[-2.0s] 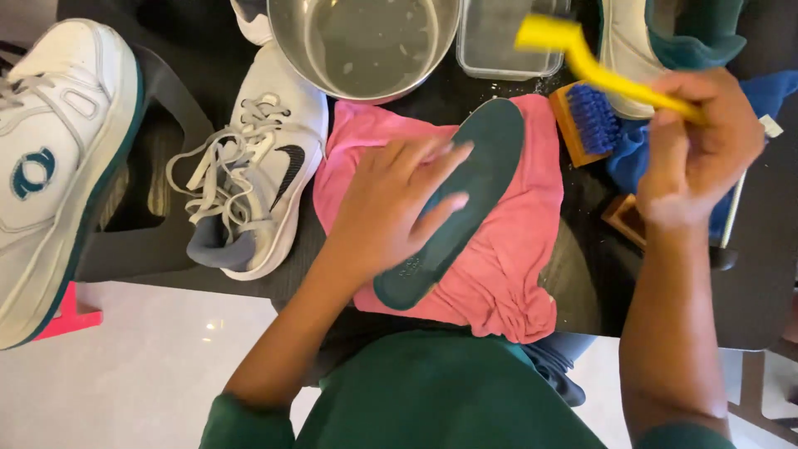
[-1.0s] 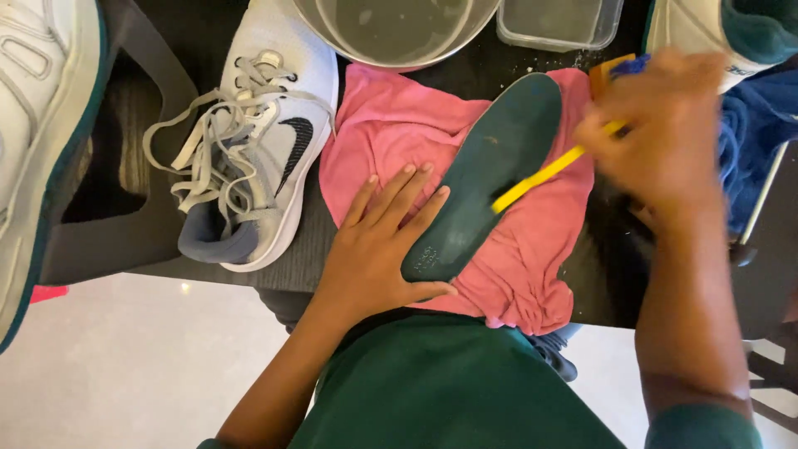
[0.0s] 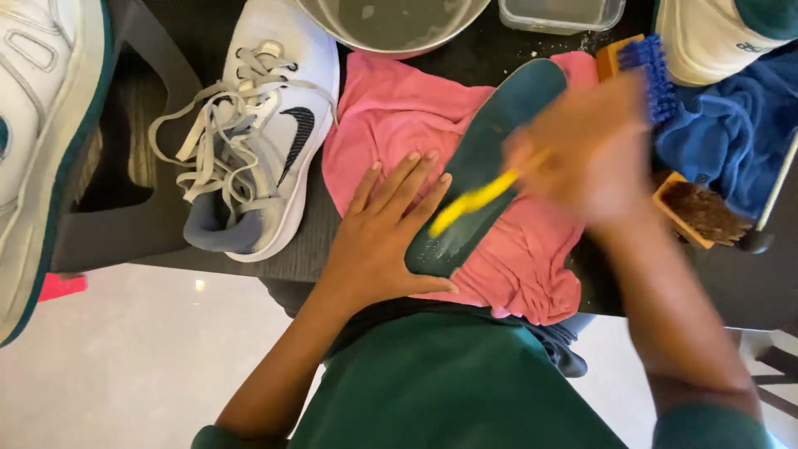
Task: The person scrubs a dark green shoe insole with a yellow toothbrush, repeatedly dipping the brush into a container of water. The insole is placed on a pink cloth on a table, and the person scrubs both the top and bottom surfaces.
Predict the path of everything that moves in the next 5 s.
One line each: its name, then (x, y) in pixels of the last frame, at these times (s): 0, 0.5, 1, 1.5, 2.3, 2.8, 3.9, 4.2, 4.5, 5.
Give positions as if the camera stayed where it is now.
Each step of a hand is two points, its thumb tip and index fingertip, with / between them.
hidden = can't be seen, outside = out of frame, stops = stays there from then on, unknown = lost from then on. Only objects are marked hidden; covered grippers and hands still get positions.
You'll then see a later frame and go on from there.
yellow toothbrush: (496, 187) (481, 192) (481, 191) (506, 155) (493, 235) (512, 184) (472, 211) (486, 203) (495, 178) (457, 239)
dark green shoe insole: (483, 170) (475, 175) (472, 174) (477, 173) (483, 178) (485, 178) (469, 185) (472, 184) stops
left hand: (454, 291)/(448, 177) (453, 286)/(419, 196) (446, 289)/(409, 190) (448, 288)/(412, 191) (455, 298)/(437, 204) (452, 308)/(439, 210) (448, 307)/(422, 196) stops
right hand: (535, 129)/(544, 163) (489, 133)/(533, 172) (502, 128)/(536, 160) (536, 89)/(543, 133) (495, 183)/(514, 218) (526, 118)/(556, 160) (480, 160)/(519, 194) (498, 145)/(544, 180) (507, 116)/(543, 154) (450, 192)/(498, 224)

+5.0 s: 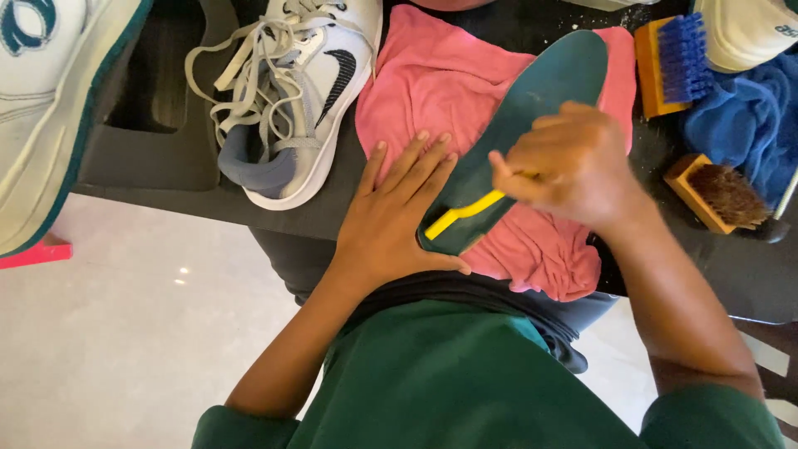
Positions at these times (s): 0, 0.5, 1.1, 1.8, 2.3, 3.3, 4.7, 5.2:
yellow toothbrush: (491, 198) (565, 153) (505, 187) (521, 197) (514, 180) (517, 176) (532, 154) (562, 129)
left hand: (470, 273)/(453, 154) (473, 272)/(457, 155) (472, 272)/(456, 157) (476, 265)/(455, 187) (471, 274)/(451, 188) (466, 274)/(449, 190) (470, 252)/(451, 175) (455, 200)/(451, 179)
right hand: (490, 148)/(534, 186) (582, 93)/(616, 130) (504, 145)/(532, 169) (518, 144)/(561, 180) (516, 122)/(554, 151) (535, 122)/(565, 158) (566, 93)/(598, 138) (581, 77)/(604, 116)

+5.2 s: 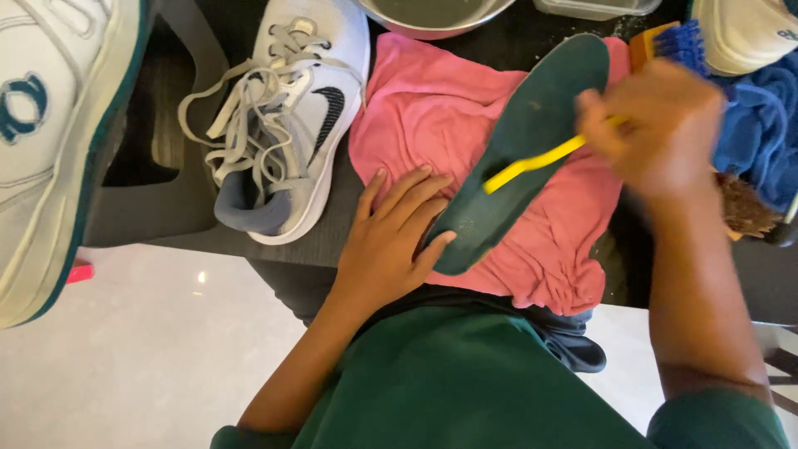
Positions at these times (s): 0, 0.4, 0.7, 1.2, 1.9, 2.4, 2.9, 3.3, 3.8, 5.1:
yellow toothbrush: (556, 152) (523, 207) (523, 205) (572, 121) (571, 134) (669, 42) outside outside outside outside
dark green shoe insole: (520, 155) (516, 159) (512, 158) (504, 161) (503, 167) (483, 176) (486, 191) stops
left hand: (451, 233)/(447, 210) (449, 240)/(450, 209) (469, 265)/(448, 213) (472, 260)/(453, 209) (451, 237)/(455, 218) (416, 214)/(437, 188) (466, 91)/(472, 3) (465, 87)/(477, 11) (569, 133)/(592, 85) (522, 101)/(551, 81)
right hand: (571, 101)/(598, 138) (530, 154)/(564, 189) (531, 143)/(580, 181) (606, 54)/(635, 96) (637, 68)/(642, 116) (743, 58)/(717, 72) outside outside/(539, 0) outside outside

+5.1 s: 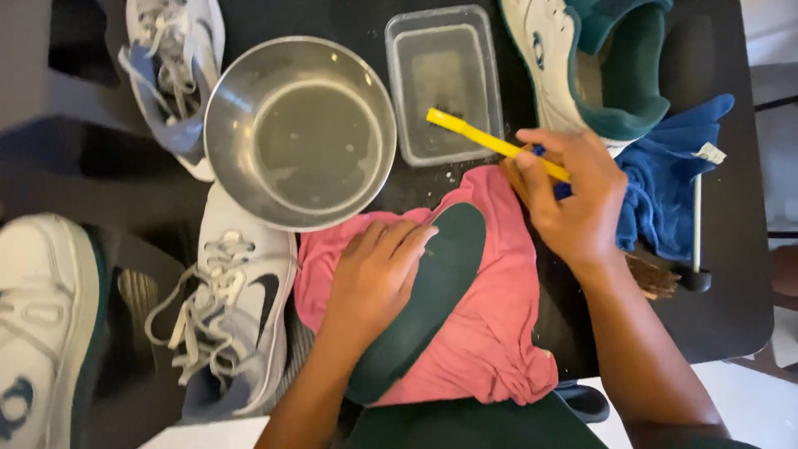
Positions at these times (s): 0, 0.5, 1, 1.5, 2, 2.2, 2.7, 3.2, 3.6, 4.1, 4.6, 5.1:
yellow toothbrush: (501, 146) (486, 216) (479, 231) (452, 251) (483, 231) (446, 292) (487, 244) (462, 289) (448, 306) (475, 257) (429, 315) (465, 299)
dark green shoe insole: (421, 303) (430, 287) (431, 279) stops
left hand: (416, 245)/(432, 229) (425, 324)/(403, 274) (430, 332)/(389, 258) (431, 336)/(381, 255) (432, 335)/(381, 255) (436, 340)/(379, 255) (435, 347)/(380, 255) (434, 350)/(380, 256) (433, 349)/(380, 257) (432, 354)/(380, 259) (426, 359)/(386, 265) (423, 361)/(391, 279)
right hand: (521, 149)/(520, 133) (545, 213)/(519, 207) (483, 230)/(504, 214) (455, 251)/(473, 241) (490, 231)/(507, 212) (446, 293)/(474, 286) (497, 240)/(510, 226) (468, 289)/(477, 280) (444, 308)/(475, 296) (476, 253)/(502, 246) (424, 310)/(467, 311) (465, 301)/(480, 289)

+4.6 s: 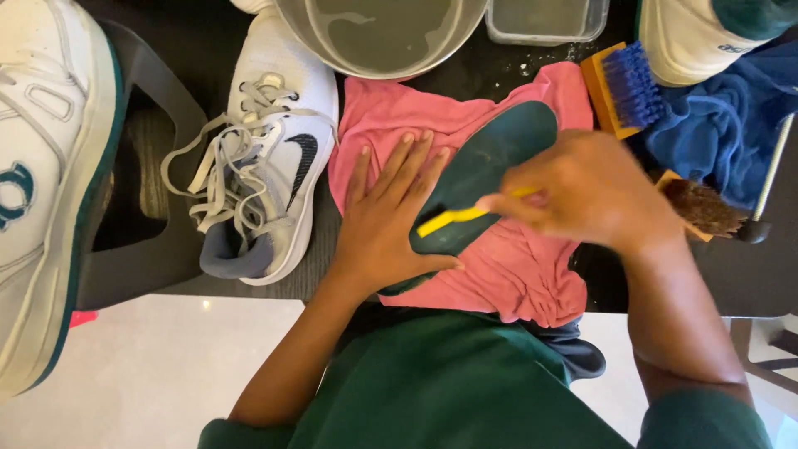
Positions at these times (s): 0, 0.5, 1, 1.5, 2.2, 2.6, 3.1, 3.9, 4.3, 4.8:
yellow toothbrush: (484, 210) (524, 201) (504, 213) (484, 227) (528, 216) (509, 208) (525, 183) (478, 237) (469, 226) (513, 209)
left hand: (458, 267)/(443, 152) (455, 268)/(444, 169) (453, 279)/(444, 167) (454, 273)/(431, 192) (450, 275)/(431, 189) (456, 274)/(432, 188) (457, 273)/(433, 185) (456, 277)/(431, 190) (452, 279)/(420, 180) (451, 280)/(421, 187)
right hand: (482, 202)/(528, 211) (528, 200)/(541, 195) (503, 213)/(559, 218) (486, 228)/(529, 230) (528, 212)/(526, 212) (513, 208)/(528, 204) (528, 181)/(549, 184) (478, 230)/(536, 233) (470, 223)/(500, 231) (518, 205)/(543, 215)

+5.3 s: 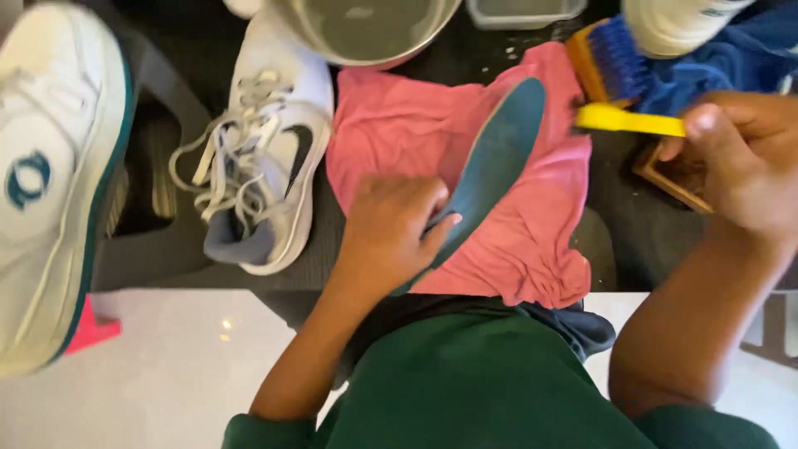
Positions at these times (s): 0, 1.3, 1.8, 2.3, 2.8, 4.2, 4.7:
yellow toothbrush: (655, 123) (503, 245) (465, 210) (435, 176) (422, 169) (495, 265) (442, 236)
dark green shoe insole: (480, 181) (393, 183) (393, 185) (393, 182) (386, 181) (391, 188) (389, 182)
left hand: (453, 220)/(432, 214) (457, 236)/(400, 163) (461, 243)/(382, 159) (461, 244)/(379, 160) (460, 245)/(369, 159) (456, 256)/(369, 165) (456, 250)/(362, 164)
right hand: (692, 106)/(667, 148) (549, 277)/(524, 261) (505, 267)/(478, 225) (477, 241)/(447, 190) (471, 204)/(441, 181) (534, 322)/(501, 277) (504, 280)/(444, 250)

